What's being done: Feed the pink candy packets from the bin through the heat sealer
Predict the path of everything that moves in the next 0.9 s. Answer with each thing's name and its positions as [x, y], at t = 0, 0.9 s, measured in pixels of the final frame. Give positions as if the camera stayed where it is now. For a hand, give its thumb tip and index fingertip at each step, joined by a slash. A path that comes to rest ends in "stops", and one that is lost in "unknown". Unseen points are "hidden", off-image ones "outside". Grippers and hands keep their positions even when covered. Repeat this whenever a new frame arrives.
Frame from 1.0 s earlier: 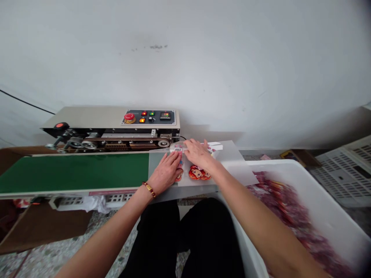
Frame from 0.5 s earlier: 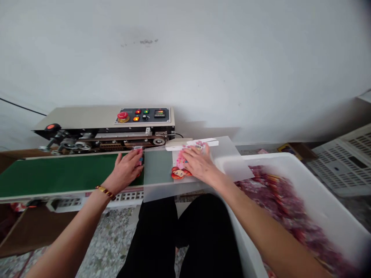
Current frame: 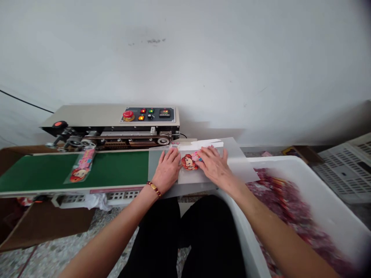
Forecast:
pink candy packet: [173, 161] [103, 164]

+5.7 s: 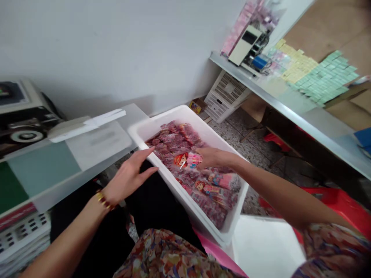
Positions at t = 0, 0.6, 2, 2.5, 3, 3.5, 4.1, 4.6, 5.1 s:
bunch of pink candy packets: [189, 161] [105, 141] [95, 142] [99, 140] [95, 139] [101, 141] [105, 141] [100, 140] [98, 134]
pink candy packet: hidden hidden [40, 164] outside outside hidden hidden hidden hidden
pink candy packet: hidden hidden hidden [59, 149] outside outside outside hidden hidden
pink candy packet: hidden hidden hidden hidden [55, 150] [55, 153] [54, 154] [36, 161] outside
left hand: [157, 168]/[155, 148] [108, 147]/[103, 144] [46, 165]/[46, 151] [79, 153]/[76, 139] [13, 170]/[18, 159] [75, 157]/[69, 140] [76, 158]/[69, 140] [55, 163]/[47, 145] [62, 156]/[63, 142]
right hand: [198, 170]/[195, 162] [112, 136]/[105, 130] [78, 143]/[73, 139] [85, 137]/[82, 135] [62, 150]/[57, 145] [82, 135]/[78, 137] [67, 132]/[66, 137] [97, 136]/[88, 135] [73, 144]/[63, 144]

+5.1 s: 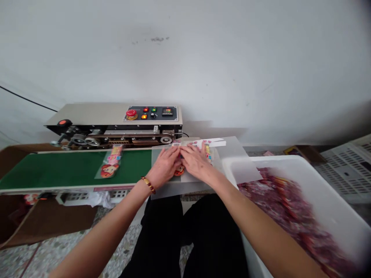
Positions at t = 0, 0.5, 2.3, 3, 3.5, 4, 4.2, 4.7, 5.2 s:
bunch of pink candy packets: [202, 155] [192, 161] hidden hidden hidden hidden hidden hidden hidden
pink candy packet: [179, 161] [148, 161] hidden hidden hidden hidden hidden hidden hidden
bunch of pink candy packets: hidden hidden outside outside outside outside [321, 260] [223, 174] [199, 157]
left hand: [175, 161]/[179, 151] [151, 163]/[155, 151] unknown
right hand: [184, 156]/[178, 152] [186, 158]/[182, 153] outside outside outside outside outside/[329, 253] [227, 169]/[224, 161] [199, 152]/[200, 143]

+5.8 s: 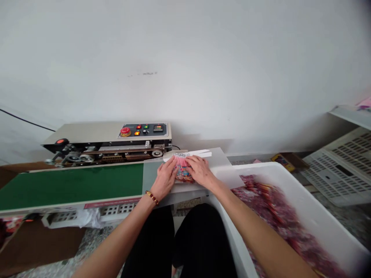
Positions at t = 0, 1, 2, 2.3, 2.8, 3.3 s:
bunch of pink candy packets: [183, 168] [179, 169] [181, 170] [183, 168] [183, 170] [172, 169]
pink candy packet: hidden [168, 169] [81, 176] [81, 176] hidden hidden
pink candy packet: hidden hidden [159, 172] [132, 168] [78, 175] [78, 175]
pink candy packet: hidden hidden hidden [168, 169] [161, 171] [117, 171]
left hand: [177, 169]/[180, 161] [169, 174]/[172, 163] [157, 174]/[162, 165] [142, 169]/[145, 164] [158, 172]/[164, 163] [160, 170]/[165, 164]
right hand: [188, 167]/[183, 161] [178, 170]/[173, 164] [178, 169]/[173, 164] [167, 168]/[164, 164] [181, 170]/[175, 166] [172, 167]/[166, 162]

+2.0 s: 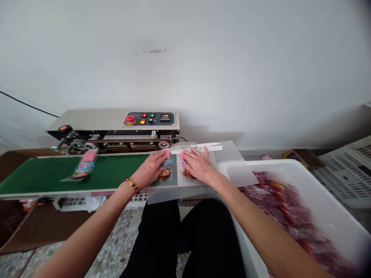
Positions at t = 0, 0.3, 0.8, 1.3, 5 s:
bunch of pink candy packets: [189, 164] [191, 161] [190, 164] [179, 162] hidden
pink candy packet: [166, 165] [137, 159] [80, 165] [80, 165] hidden
pink candy packet: hidden [175, 162] [168, 164] [121, 162] hidden
left hand: [164, 167]/[168, 157] [147, 161]/[151, 156] [164, 165]/[171, 156] [167, 163]/[172, 156] unknown
right hand: [185, 162]/[180, 157] [174, 160]/[170, 156] [188, 164]/[182, 159] [179, 160]/[173, 155] outside

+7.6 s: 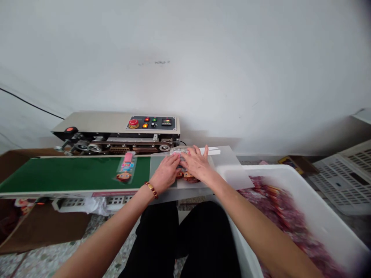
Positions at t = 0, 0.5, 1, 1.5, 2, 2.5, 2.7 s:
pink candy packet: [178, 164] [148, 166] [94, 168] [94, 168] hidden hidden hidden
pink candy packet: hidden [176, 166] [172, 167] [124, 166] [124, 166] [124, 166] hidden
pink candy packet: hidden hidden [186, 167] [181, 166] [162, 165] [112, 166] [112, 166]
pink candy packet: hidden hidden hidden hidden [183, 167] [176, 168] [162, 168]
left hand: [177, 169]/[181, 159] [148, 169]/[153, 160] [173, 171]/[177, 158] [170, 167]/[175, 161] [157, 170]/[161, 159] [176, 171]/[181, 160] [161, 171]/[166, 159]
right hand: [181, 161]/[181, 156] [175, 162]/[174, 158] [190, 165]/[186, 160] [177, 161]/[175, 158] [186, 168]/[183, 161] [189, 165]/[186, 158] [190, 166]/[187, 158]

